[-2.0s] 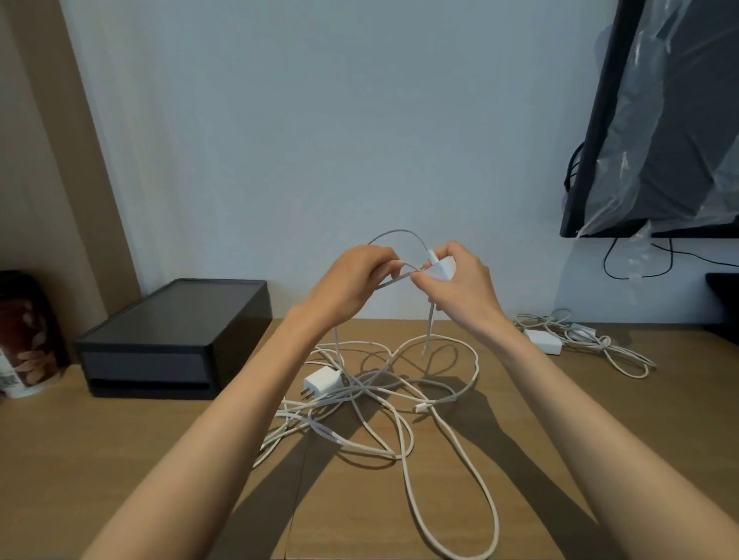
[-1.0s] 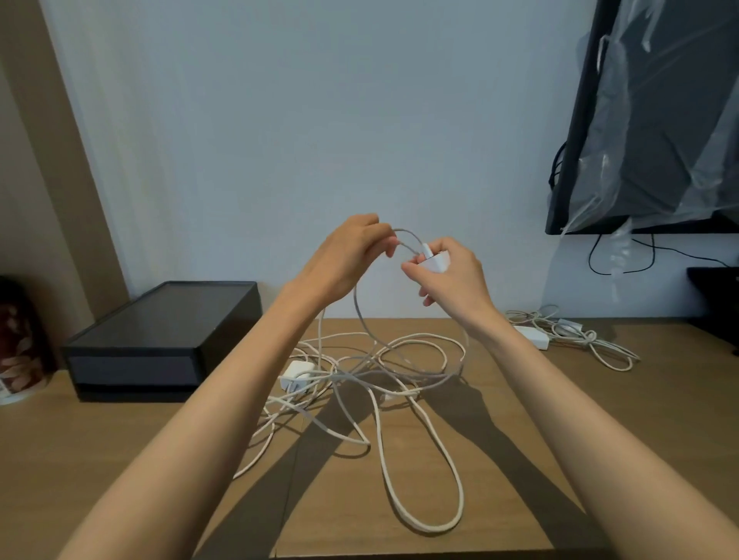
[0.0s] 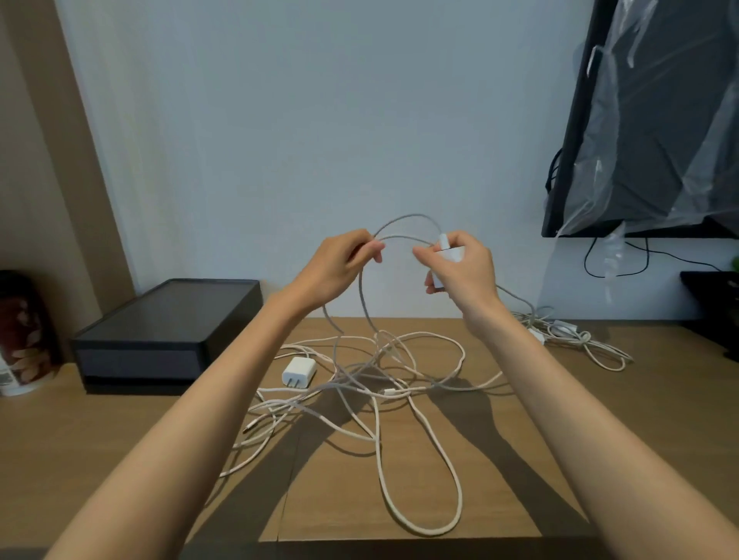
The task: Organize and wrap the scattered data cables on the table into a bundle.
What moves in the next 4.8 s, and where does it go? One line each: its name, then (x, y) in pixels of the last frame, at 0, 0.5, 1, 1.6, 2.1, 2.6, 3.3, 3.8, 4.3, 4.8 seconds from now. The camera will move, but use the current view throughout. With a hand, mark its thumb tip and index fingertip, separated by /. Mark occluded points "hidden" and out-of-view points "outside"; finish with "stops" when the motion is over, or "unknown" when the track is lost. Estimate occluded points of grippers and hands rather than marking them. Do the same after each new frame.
white charging cable with square adapter: (448, 256) (500, 282) (432, 254) (479, 264) (444, 285) (446, 268) (434, 307) (422, 340) (427, 336) (430, 335)
white charging cable with oblong adapter: (314, 393) (304, 396) (299, 394) (298, 394) (302, 385) (307, 389) (305, 391) (302, 398) (295, 382) (293, 367)
left hand: (378, 242)/(377, 262) (303, 298)/(307, 320) (387, 237)/(387, 252) (338, 282)/(341, 302) (346, 243)/(350, 253) (362, 276)/(361, 281) (340, 296)/(340, 298) (363, 339)/(338, 349) (363, 379)/(353, 368) (353, 367)/(369, 362)
right hand: (417, 248)/(433, 250) (474, 270)/(487, 272) (404, 255)/(419, 252) (455, 249)/(469, 257) (417, 284)/(429, 283) (416, 256)/(422, 258) (405, 302)/(407, 298) (395, 337)/(403, 315) (405, 330)/(404, 313) (409, 329)/(409, 318)

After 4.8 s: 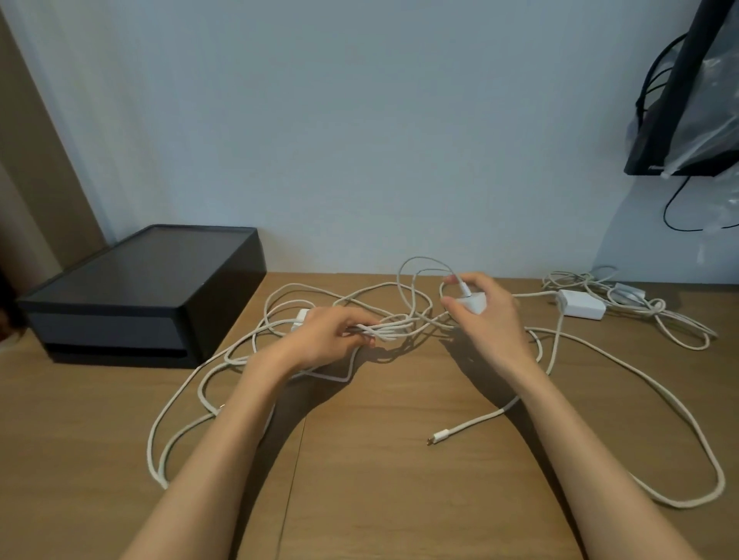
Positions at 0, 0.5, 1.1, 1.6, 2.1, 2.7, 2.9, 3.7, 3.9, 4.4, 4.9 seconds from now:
white charging cable with square adapter: (471, 304) (468, 303) (467, 301) (494, 287) (540, 274) (525, 291) (524, 290) (485, 309) (476, 295) (479, 307) (469, 321)
white charging cable with oblong adapter: (294, 341) (275, 334) (283, 354) (285, 352) (278, 350) (300, 347) (301, 346) (293, 346) (294, 346) (297, 348) (303, 368)
left hand: (371, 340)/(391, 334) (335, 307)/(359, 321) (401, 346)/(399, 327) (423, 325)/(402, 286) (372, 324)/(388, 320) (450, 306)/(442, 326) (444, 328)/(433, 314) (416, 260)/(418, 270) (444, 304)/(443, 313) (459, 353)/(463, 364) (407, 253)/(423, 257)
right hand: (443, 295)/(444, 280) (438, 295)/(440, 291) (462, 257)/(448, 258) (484, 256)/(484, 257) (546, 242)/(546, 230) (520, 261)/(521, 247) (523, 260)/(522, 248) (458, 293)/(445, 297) (476, 287)/(457, 300) (471, 281)/(452, 272) (461, 296)/(466, 297)

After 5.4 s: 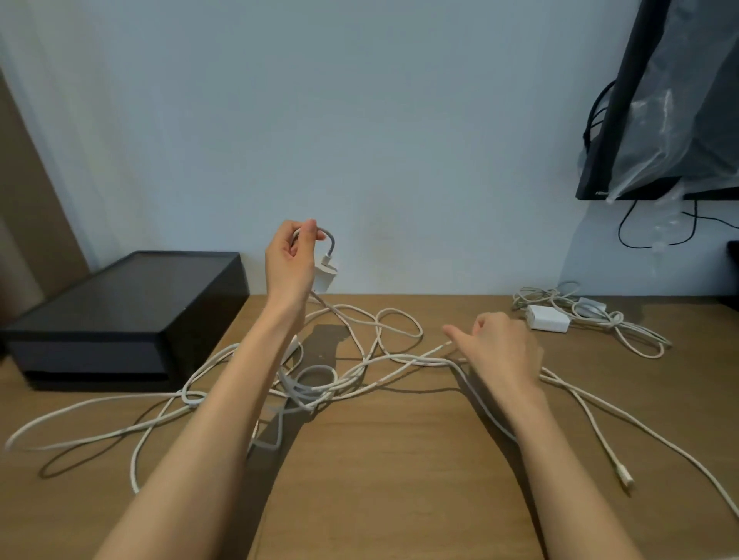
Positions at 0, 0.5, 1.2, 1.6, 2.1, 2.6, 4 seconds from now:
white charging cable with square adapter: (375, 329) (350, 295) (356, 228) (340, 229) (325, 160) (319, 228) (328, 249)
left hand: (311, 216)/(323, 232) (311, 189)/(326, 210) (320, 207)/(300, 169) (357, 195)/(346, 200) (240, 200)/(246, 221) (310, 186)/(319, 216) (297, 214)/(311, 227)
right hand: (450, 322)/(477, 349) (378, 366)/(375, 345) (386, 191)/(370, 187) (366, 194)/(356, 182) (458, 209)/(454, 220) (406, 191)/(408, 243) (465, 229)/(445, 244)

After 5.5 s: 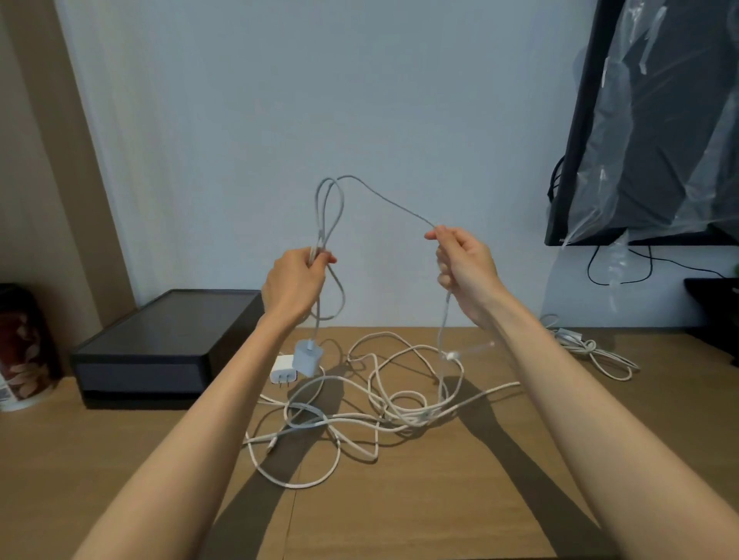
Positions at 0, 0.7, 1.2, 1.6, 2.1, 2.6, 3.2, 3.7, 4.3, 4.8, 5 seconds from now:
white charging cable with square adapter: (329, 260) (341, 273) (348, 283) (358, 297) (374, 315) (367, 334) (450, 352) (449, 368) (432, 345) (425, 338) (420, 336)
white charging cable with oblong adapter: (329, 416) (329, 416) (329, 416) (329, 416) (329, 416) (329, 416) (354, 406) (375, 412) (377, 408) (373, 405) (367, 399)
left hand: (324, 250)/(335, 260) (328, 251)/(339, 261) (326, 253)/(338, 259) (340, 251)/(349, 262) (333, 274)/(344, 276) (332, 324)/(330, 323) (468, 395)/(465, 378) (460, 362)/(465, 364) (417, 314)/(429, 327) (410, 341)/(414, 308) (388, 349)/(395, 322)
right hand: (439, 228)/(429, 240) (434, 297)/(419, 315) (456, 293)/(441, 304) (435, 334)/(423, 350) (423, 345)/(420, 369) (442, 329)/(427, 346) (451, 284)/(443, 278) (480, 288)/(463, 285) (461, 328)/(448, 345) (461, 312)/(446, 335) (472, 307)/(453, 324)

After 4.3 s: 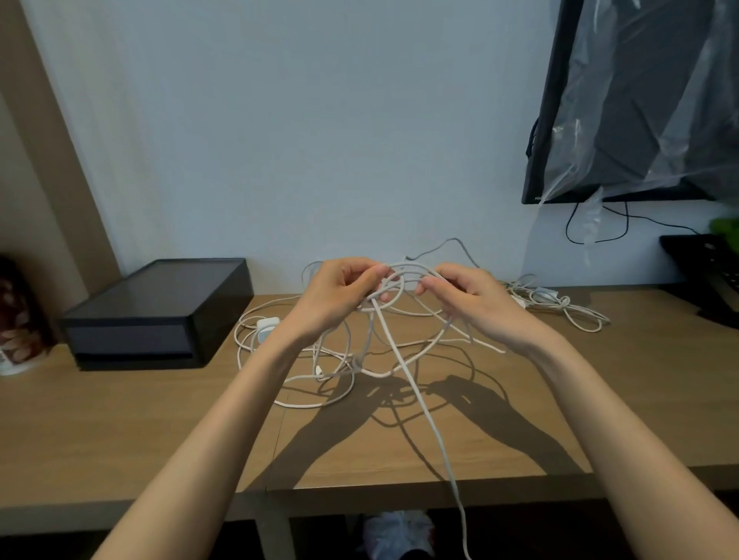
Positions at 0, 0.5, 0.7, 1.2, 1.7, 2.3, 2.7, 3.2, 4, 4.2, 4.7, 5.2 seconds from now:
white charging cable with square adapter: (398, 294) (393, 289) (389, 288) (390, 303) (390, 288) (400, 300) (427, 307) (436, 317) (408, 303) (409, 301) (412, 305) (413, 296)
white charging cable with oblong adapter: (346, 352) (344, 350) (339, 346) (338, 339) (339, 347) (336, 354) (336, 354) (336, 354) (346, 346) (345, 349) stops
left hand: (384, 266)/(397, 278) (380, 293)/(383, 262) (360, 302)/(367, 277) (378, 328)/(363, 365) (320, 224)/(316, 253) (374, 243)/(385, 271) (342, 242)/(347, 243) (347, 255)/(347, 251) (387, 296)/(388, 291) (392, 302)/(395, 295) (394, 316)/(400, 305) (399, 326)/(395, 307)
right hand: (425, 276)/(414, 294) (426, 262)/(413, 285) (438, 258)/(420, 275) (452, 250)/(432, 259) (455, 279)/(451, 305) (424, 256)/(419, 275) (463, 283)/(464, 266) (438, 342)/(435, 337) (408, 300)/(426, 296) (410, 306)/(429, 298) (406, 302)/(433, 299) (408, 297)/(426, 290)

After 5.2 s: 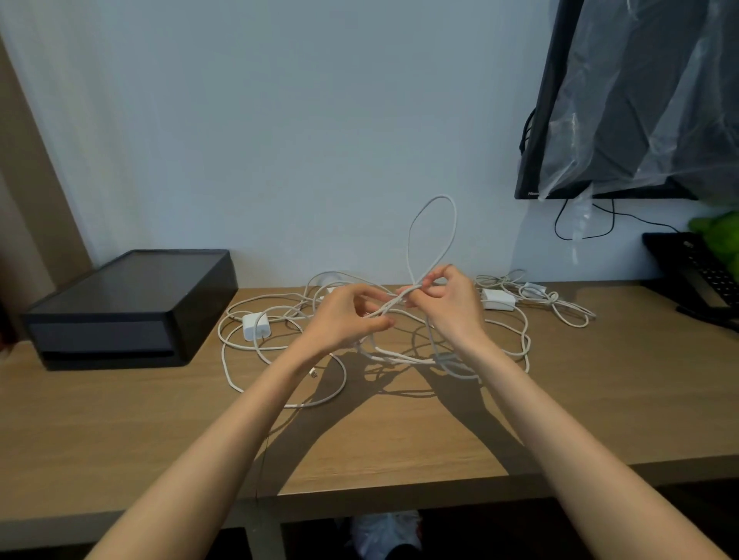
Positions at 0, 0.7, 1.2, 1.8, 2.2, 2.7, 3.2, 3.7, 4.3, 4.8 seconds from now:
white charging cable with square adapter: (410, 292) (406, 314) (440, 290) (453, 305) (417, 314) (388, 327) (366, 327) (367, 328) (399, 310) (454, 273)
white charging cable with oblong adapter: (335, 349) (323, 342) (309, 333) (311, 336) (312, 353) (306, 360) stops
left hand: (395, 322)/(391, 302) (335, 275)/(340, 284) (305, 285)/(304, 291) (305, 292)/(305, 293) (309, 302)/(309, 302) (304, 309)/(310, 313) (313, 298)/(318, 297) (317, 298)/(322, 301) (295, 307)/(298, 313) (335, 329)/(327, 310)
right hand: (405, 292)/(423, 286) (435, 307)/(421, 293) (507, 249)/(499, 234) (512, 247)/(496, 223) (437, 281)/(430, 284) (363, 336)/(360, 349) (332, 353)/(328, 352) (346, 344)/(351, 353) (398, 312)/(405, 313) (483, 214)/(488, 213)

